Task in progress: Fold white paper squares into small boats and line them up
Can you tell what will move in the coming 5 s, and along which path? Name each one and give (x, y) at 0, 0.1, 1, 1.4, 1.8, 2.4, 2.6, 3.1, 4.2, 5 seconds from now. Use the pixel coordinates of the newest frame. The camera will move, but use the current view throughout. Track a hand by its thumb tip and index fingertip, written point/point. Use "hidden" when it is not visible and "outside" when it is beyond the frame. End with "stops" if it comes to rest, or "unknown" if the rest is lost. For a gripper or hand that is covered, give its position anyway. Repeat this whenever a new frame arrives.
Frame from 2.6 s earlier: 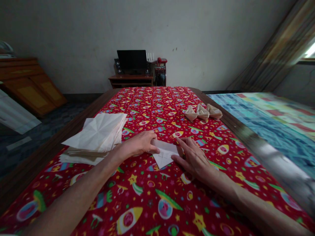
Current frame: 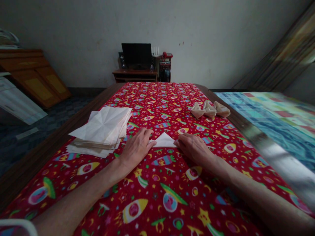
folded white paper: (164, 141) (166, 141) (165, 140) (165, 141) (160, 141) (160, 140) (160, 134) (162, 131) (168, 145) (168, 145)
left hand: (154, 141)/(154, 136) (158, 143)/(161, 139) (154, 161)/(169, 148) (142, 157)/(157, 147) (140, 151)/(151, 145) (146, 144)/(149, 129) (156, 143)/(150, 125) (165, 139)/(163, 128) (161, 139)/(166, 139) (163, 143)/(171, 139)
right hand: (177, 142)/(181, 146) (177, 142)/(181, 146) (177, 160)/(166, 150) (185, 162)/(174, 153) (169, 151)/(166, 150) (169, 146)/(167, 147) (169, 142)/(168, 144) (170, 142)/(169, 146) (171, 139)/(170, 138) (175, 142)/(173, 142)

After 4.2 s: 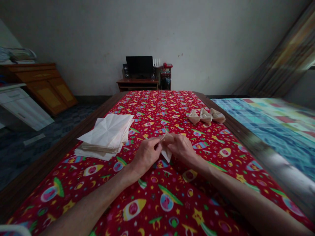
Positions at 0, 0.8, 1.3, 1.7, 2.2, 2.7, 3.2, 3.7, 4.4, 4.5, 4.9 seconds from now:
folded white paper: (166, 149) (167, 149) (168, 151) (169, 151) (171, 154) (170, 155) (170, 156) (169, 154) (171, 160) (171, 160) (172, 164)
left hand: (159, 143)/(165, 143) (161, 147)/(169, 144) (162, 149)/(171, 142) (165, 150)/(171, 145) (166, 155)/(171, 154) (166, 158)/(172, 156) (165, 158)/(173, 150) (163, 140)/(167, 141) (170, 151)/(166, 148) (169, 151)/(166, 148) (176, 152)/(172, 146)
right hand: (169, 143)/(169, 143) (173, 147)/(172, 147) (174, 146)/(173, 147) (175, 148)/(174, 148) (180, 150)/(180, 154) (179, 158)/(171, 152) (180, 160)/(173, 156) (180, 158)/(174, 155) (179, 155)/(175, 157) (178, 154)/(174, 154) (174, 152)/(175, 155)

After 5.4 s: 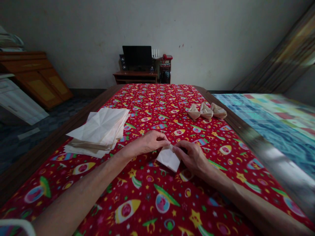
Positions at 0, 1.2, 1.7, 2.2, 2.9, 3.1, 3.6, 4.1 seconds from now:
left hand: (171, 144)/(168, 148) (173, 140)/(169, 147) (162, 135)/(166, 137) (164, 156)/(168, 154) (163, 153)/(161, 155) (162, 151)/(160, 154) (160, 151)/(158, 153) (160, 149)/(157, 152)
right hand: (174, 148)/(175, 154) (176, 146)/(179, 154) (175, 146)/(180, 154) (179, 152)/(175, 153) stops

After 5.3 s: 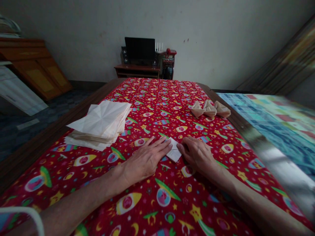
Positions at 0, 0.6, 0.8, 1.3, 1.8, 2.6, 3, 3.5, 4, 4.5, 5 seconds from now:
folded white paper: (173, 151) (170, 150) (170, 149) (172, 150) (172, 133) (165, 146) (164, 145) (164, 146) (163, 144) (161, 140) (161, 141)
left hand: (153, 158)/(173, 147) (153, 155)/(166, 148) (152, 150)/(162, 147) (167, 144)/(162, 150) (163, 131)/(161, 121) (162, 149)/(163, 147) (158, 149)/(159, 151) (160, 147)/(161, 147) (159, 154)/(160, 152) (157, 146)/(158, 147) (155, 147)/(156, 148)
right hand: (180, 146)/(180, 147) (186, 160)/(172, 151) (186, 160)/(172, 151) (177, 153)/(174, 151) (176, 126)/(175, 134) (172, 146)/(171, 148) (171, 158)/(161, 156) (171, 157)/(167, 151) (167, 159)/(163, 153) (167, 144)/(164, 147) (167, 145)/(164, 148)

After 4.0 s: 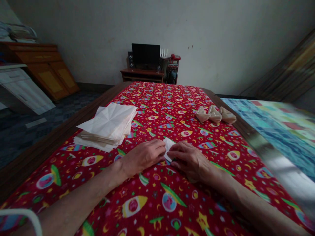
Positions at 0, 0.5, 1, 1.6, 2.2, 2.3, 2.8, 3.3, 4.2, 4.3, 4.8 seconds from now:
folded white paper: (168, 147) (167, 144) (166, 145) (166, 144) (167, 145) (168, 145) (170, 145) (167, 145) (164, 145) (163, 144) (163, 142)
left hand: (165, 158)/(166, 156) (162, 150)/(164, 151) (160, 151)/(161, 151) (159, 147)/(157, 150) (161, 148)/(168, 140) (160, 150)/(170, 145) (155, 156)/(168, 148) (152, 156)/(164, 150) (151, 148)/(159, 147) (149, 146)/(158, 145) (150, 145)/(159, 135)
right hand: (173, 163)/(168, 157) (172, 148)/(170, 151) (172, 149)/(169, 151) (170, 144)/(173, 147) (170, 144)/(175, 147) (170, 144)/(175, 147) (178, 142)/(180, 144) (187, 166)/(171, 151) (171, 151)/(174, 153) (170, 149)/(173, 151) (171, 147)/(172, 149)

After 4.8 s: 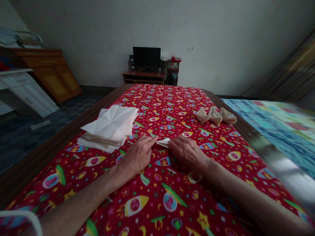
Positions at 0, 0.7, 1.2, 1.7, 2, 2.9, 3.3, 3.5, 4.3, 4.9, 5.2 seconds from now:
folded white paper: (164, 143) (168, 140) (167, 147) (167, 146) (167, 149) stops
left hand: (151, 146)/(160, 136) (165, 146)/(169, 131) (164, 146)/(169, 144) (165, 147)/(168, 145) (164, 148)/(166, 148) (165, 150)/(166, 151) (165, 150)/(169, 148) (165, 150)/(166, 152) (166, 152)/(167, 152) (164, 146)/(161, 149) (164, 146)/(161, 148)
right hand: (172, 147)/(173, 149) (173, 145)/(172, 146) (174, 146)/(173, 147) (172, 143)/(172, 145) (171, 145)/(169, 145) (175, 151)/(172, 152) (176, 150)/(173, 152) (177, 150)/(175, 153) (178, 152)/(175, 155) (175, 148)/(177, 153) (177, 149)/(176, 151)

